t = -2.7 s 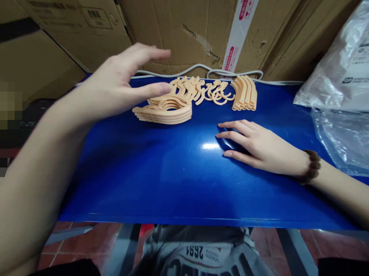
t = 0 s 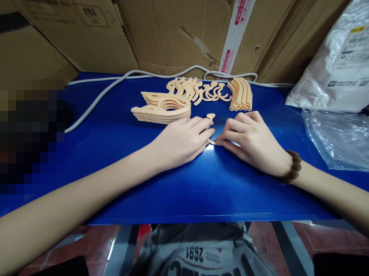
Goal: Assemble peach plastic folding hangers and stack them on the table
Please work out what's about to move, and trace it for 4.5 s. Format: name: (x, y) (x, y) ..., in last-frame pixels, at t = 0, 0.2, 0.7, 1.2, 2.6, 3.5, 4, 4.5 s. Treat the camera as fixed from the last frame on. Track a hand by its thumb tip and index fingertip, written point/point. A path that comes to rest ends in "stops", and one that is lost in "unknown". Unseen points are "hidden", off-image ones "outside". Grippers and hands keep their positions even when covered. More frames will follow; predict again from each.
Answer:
peach plastic hanger hook: (208, 132) (208, 133) (210, 132) (210, 131) (210, 131) (210, 131) (214, 131) (218, 129)
peach plastic hanger arm: hidden hidden hidden (249, 92) (251, 90) (206, 124) (200, 145) (199, 136)
left hand: (209, 139)/(211, 131) (210, 140)/(210, 132) (210, 140)/(211, 132) (210, 140)/(211, 132) (210, 139)/(211, 131) (208, 105)/(210, 111) (215, 120)/(218, 136) (212, 127)/(208, 145)
right hand: (218, 138)/(220, 141) (218, 140)/(220, 142) (230, 128)/(226, 125) (254, 96)/(257, 93) (252, 99)/(257, 90) (217, 149)/(217, 124) (224, 129)/(210, 122) (225, 125)/(221, 126)

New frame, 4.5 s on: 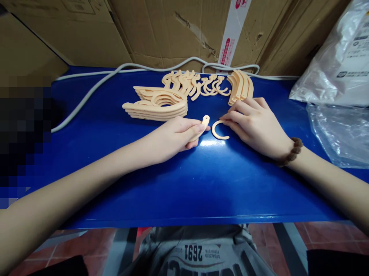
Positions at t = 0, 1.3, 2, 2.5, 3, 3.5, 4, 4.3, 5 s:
peach plastic hanger hook: (217, 125) (235, 109) (233, 110) (231, 112) (232, 112) (235, 113) (235, 113) stops
peach plastic hanger arm: (196, 133) (194, 138) (191, 137) (193, 140) (193, 140) (191, 139) stops
left hand: (210, 123)/(206, 143) (212, 141)/(197, 138) (211, 142)/(203, 139) (215, 144)/(206, 140) (215, 142)/(209, 136) (212, 142)/(203, 135) (212, 143)/(201, 135) (213, 142)/(201, 137) (213, 144)/(199, 140)
right hand: (224, 122)/(221, 122) (230, 116)/(234, 113) (228, 120)/(228, 103) (227, 122)/(224, 102) (228, 123)/(227, 106) (226, 124)/(227, 103) (225, 127)/(219, 95) (227, 125)/(220, 94) (229, 126)/(219, 98)

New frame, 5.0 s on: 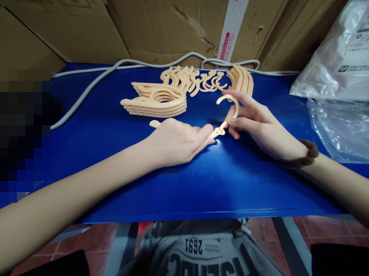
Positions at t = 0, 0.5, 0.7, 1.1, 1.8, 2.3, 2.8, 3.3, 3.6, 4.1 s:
peach plastic hanger hook: (234, 111) (234, 112) (233, 112) (232, 111) (221, 119) (222, 119) (221, 119) (218, 110) (217, 112) (214, 110)
peach plastic hanger arm: (189, 134) (189, 135) (189, 135) (183, 138) (192, 156) (192, 157) (191, 156) (185, 149) stops
peach plastic hanger arm: hidden hidden hidden hidden (250, 86) (251, 87) (255, 103) (260, 115) (268, 130) (245, 134)
left hand: (213, 140)/(198, 136) (213, 141)/(198, 137) (212, 140)/(198, 137) (209, 138)/(209, 132) (222, 141)/(213, 143) (222, 142)/(213, 144) (221, 142)/(216, 140) (214, 131)/(214, 133) (214, 132)/(214, 134) (211, 127)/(212, 129)
right hand: (229, 121)/(218, 93) (228, 122)/(217, 94) (228, 123)/(216, 95) (224, 122)/(218, 93) (256, 96)/(253, 79) (255, 98)/(251, 80) (251, 109)/(250, 93) (258, 106)/(268, 103) (258, 124)/(262, 117) (234, 129)/(237, 134)

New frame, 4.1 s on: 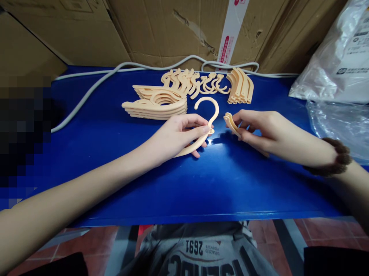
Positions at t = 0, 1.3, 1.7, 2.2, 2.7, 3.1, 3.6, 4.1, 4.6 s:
peach plastic hanger arm: (245, 136) (241, 142) (240, 141) (240, 142) (239, 141) (239, 142) (240, 143) (237, 143) (236, 144)
left hand: (212, 130)/(212, 132) (210, 125)/(210, 129) (211, 125)/(211, 129) (211, 125)/(211, 129) (211, 125)/(210, 128) (208, 123)/(208, 127) (209, 124)/(209, 127) (210, 125)/(211, 127) (212, 127)/(215, 129)
right hand: (235, 132)/(237, 136) (225, 140)/(234, 146) (231, 143)/(236, 145) (233, 143)/(228, 146) (233, 145)/(228, 145) (231, 145)/(226, 144) (228, 141)/(224, 143) (223, 140)/(221, 142) (224, 142)/(216, 140)

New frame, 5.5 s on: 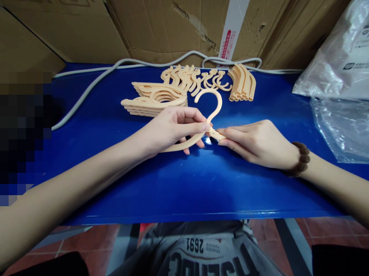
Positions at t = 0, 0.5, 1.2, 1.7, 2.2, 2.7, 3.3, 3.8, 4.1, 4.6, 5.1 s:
peach plastic hanger hook: (216, 107) (216, 111) (217, 110) (218, 110) (221, 111) (222, 117) (225, 126) (215, 123) (216, 124) (218, 127) (213, 122)
peach plastic hanger arm: (180, 146) (180, 147) (183, 148) (185, 146) (186, 146) (188, 149) (182, 138) (180, 136) (180, 137) (183, 142) (196, 149)
peach plastic hanger arm: (236, 143) (236, 143) (237, 143) (237, 144) (239, 144) (240, 145) (238, 137) (233, 128) (230, 126) (225, 127) (219, 119)
left hand: (212, 129)/(209, 132) (212, 130)/(210, 133) (213, 133)/(210, 136) (213, 131)/(214, 134) (212, 130)/(218, 133) (212, 133)/(218, 141) (213, 144)/(205, 142) (211, 144)/(199, 144) (211, 146)/(198, 146) (215, 151)/(200, 154) (216, 154)/(212, 148)
right hand: (221, 144)/(217, 138) (222, 145)/(214, 136) (222, 145)/(216, 141) (221, 144)/(219, 142) (222, 144)/(222, 145) (223, 147)/(214, 141) (224, 145)/(227, 142) (222, 143)/(228, 125) (221, 144)/(223, 120) (220, 150)/(218, 125) (223, 139)/(220, 133)

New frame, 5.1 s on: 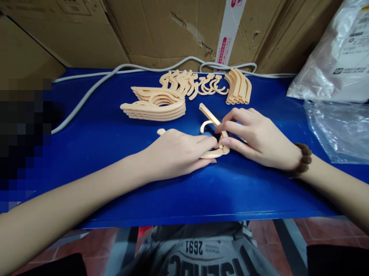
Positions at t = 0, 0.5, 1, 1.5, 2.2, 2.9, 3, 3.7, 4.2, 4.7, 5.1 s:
peach plastic hanger hook: (210, 125) (219, 125) (218, 125) (217, 126) (217, 126) (217, 126) (217, 125) (221, 119) (229, 120) (230, 117) (230, 116)
peach plastic hanger arm: (193, 151) (212, 147) (215, 144) (220, 144) (220, 144) (220, 144) (220, 144) (221, 142) (223, 147) (226, 140) (225, 139)
peach plastic hanger arm: (216, 122) (220, 117) (218, 119) (222, 119) (222, 119) (222, 119) (222, 119) (223, 116) (232, 114) (234, 110) (233, 109)
small peach plastic hanger clip: hidden hidden hidden hidden (205, 70) (213, 124) (208, 131) (196, 128) (195, 129) (197, 130) (196, 136)
left hand: (213, 156)/(209, 150) (212, 150)/(210, 144) (211, 135)/(206, 131) (200, 87)/(195, 91) (200, 81)/(195, 84) (190, 123)/(193, 123) (193, 128)/(205, 121) (201, 130)/(186, 139) (199, 129)/(191, 133) (199, 132)/(192, 137) (198, 132)/(190, 139)
right hand: (220, 141)/(217, 135) (232, 125)/(224, 126) (229, 123)/(224, 124) (226, 135)/(220, 135) (228, 133)/(222, 133) (230, 122)/(220, 118) (224, 130)/(215, 124) (215, 146)/(215, 146) (218, 148)/(220, 148) (218, 143)/(215, 138) (217, 143)/(211, 135)

